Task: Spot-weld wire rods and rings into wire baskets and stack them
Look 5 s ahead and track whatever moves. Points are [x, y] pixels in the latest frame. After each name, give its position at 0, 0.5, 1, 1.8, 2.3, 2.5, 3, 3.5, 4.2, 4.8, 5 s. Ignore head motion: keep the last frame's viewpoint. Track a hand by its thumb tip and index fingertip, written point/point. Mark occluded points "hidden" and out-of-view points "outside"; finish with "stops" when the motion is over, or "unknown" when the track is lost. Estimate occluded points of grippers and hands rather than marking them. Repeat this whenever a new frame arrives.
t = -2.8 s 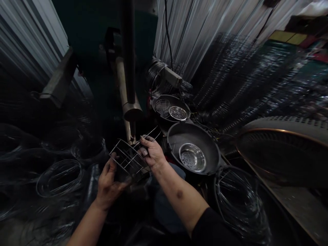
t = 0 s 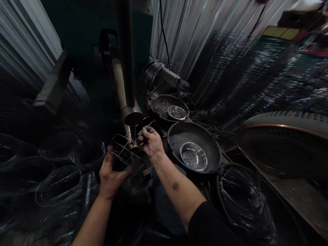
round wire basket: [130, 147] [131, 145] [130, 161] [142, 233] [149, 227] [151, 219] [146, 215] [148, 202] [150, 202] [149, 200] [145, 197]
right hand: [141, 128]/[145, 130] [140, 125]/[145, 128] [139, 149]/[142, 147] [150, 197]/[145, 182] [141, 158]/[136, 155] [143, 154]/[139, 151] [145, 149]/[143, 147] [141, 142]/[139, 140] [143, 141]/[139, 140] [139, 142]/[138, 142] [140, 143]/[138, 142]

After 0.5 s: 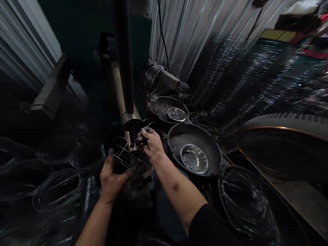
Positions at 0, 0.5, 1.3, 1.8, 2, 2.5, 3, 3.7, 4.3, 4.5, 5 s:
round wire basket: [130, 148] [129, 166] [141, 242] [148, 236] [151, 226] [145, 222] [148, 208] [149, 208] [149, 206] [144, 202] [140, 236]
right hand: [140, 129]/[144, 131] [138, 153]/[142, 151] [150, 203]/[145, 188] [140, 162]/[135, 159] [142, 158]/[138, 155] [145, 152]/[142, 151] [141, 145]/[139, 143] [142, 145]/[138, 143] [138, 145]/[138, 146] [140, 146]/[138, 145] [161, 214]/[150, 204]

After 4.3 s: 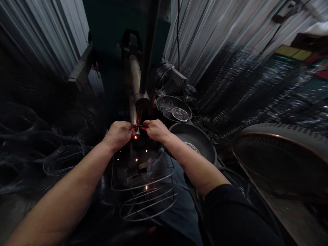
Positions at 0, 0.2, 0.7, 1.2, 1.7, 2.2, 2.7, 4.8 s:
round wire basket: [143, 176] [140, 173] [133, 192] [137, 196] [134, 192] [138, 184] [141, 176] [138, 171]
left hand: [133, 128]/[134, 131] [131, 129]/[133, 128] [127, 163]/[130, 155] [130, 169]/[133, 159] [128, 168]/[130, 156] [126, 150]/[129, 143] [130, 131]/[131, 130] [130, 131]/[127, 128]
right hand: [142, 127]/[141, 129] [143, 128]/[141, 128] [153, 177]/[145, 172] [149, 185]/[147, 179] [152, 173]/[151, 166] [151, 146]/[148, 146] [149, 130]/[146, 129] [149, 129]/[149, 128]

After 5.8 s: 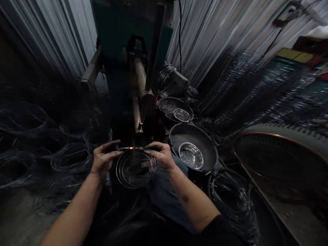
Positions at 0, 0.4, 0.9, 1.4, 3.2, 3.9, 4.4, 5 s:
round wire basket: [135, 166] [136, 164] [137, 163] [136, 161] hidden [127, 159] [129, 152] [129, 142]
short wire piece: hidden hidden hidden hidden hidden [184, 160] [146, 143] [144, 132]
left hand: [122, 152]/[117, 142] [124, 147]/[120, 138] [128, 131]/[124, 125] [127, 131]/[124, 126] unknown
right hand: [145, 152]/[146, 149] [147, 145]/[149, 143] [150, 126]/[154, 126] [148, 126]/[153, 126] [194, 150]/[195, 151] [180, 160]/[182, 163] [147, 144]/[148, 146] [145, 134]/[146, 135]

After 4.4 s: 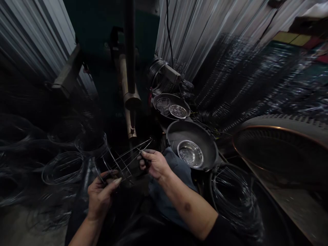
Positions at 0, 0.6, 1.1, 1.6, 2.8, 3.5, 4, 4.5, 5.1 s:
round wire basket: [120, 163] [120, 151] [120, 145] [115, 145] hidden [127, 162] [122, 168] [118, 169] [136, 171]
short wire piece: [140, 151] [136, 139] [133, 132] hidden hidden hidden hidden hidden hidden
short wire piece: hidden hidden hidden hidden hidden hidden [170, 158] [137, 152] [140, 161]
left hand: [120, 178]/[114, 172] [116, 166]/[112, 161] [115, 156]/[111, 151] [113, 150]/[109, 146] unknown
right hand: [140, 152]/[142, 154] [136, 142]/[138, 142] [134, 132]/[137, 134] [118, 154]/[118, 152] [161, 143]/[160, 144] [191, 149]/[192, 151] [171, 159]/[170, 160] [139, 155]/[139, 155] [141, 161]/[142, 162]

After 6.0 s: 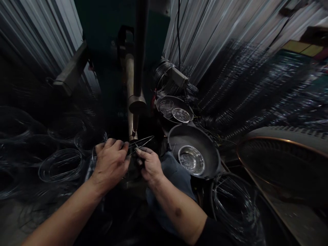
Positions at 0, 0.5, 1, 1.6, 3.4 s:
round wire basket: [125, 156] [122, 150] [123, 152] [119, 150] hidden
short wire piece: [136, 147] [135, 135] [132, 138] hidden hidden
left hand: [128, 154]/[128, 145] [127, 141]/[126, 140] [128, 140]/[126, 140] [127, 135]/[125, 134] unknown
right hand: [136, 150]/[138, 151] [134, 138]/[137, 138] [133, 142]/[134, 139] [118, 165]/[117, 163] [128, 209]/[127, 208]

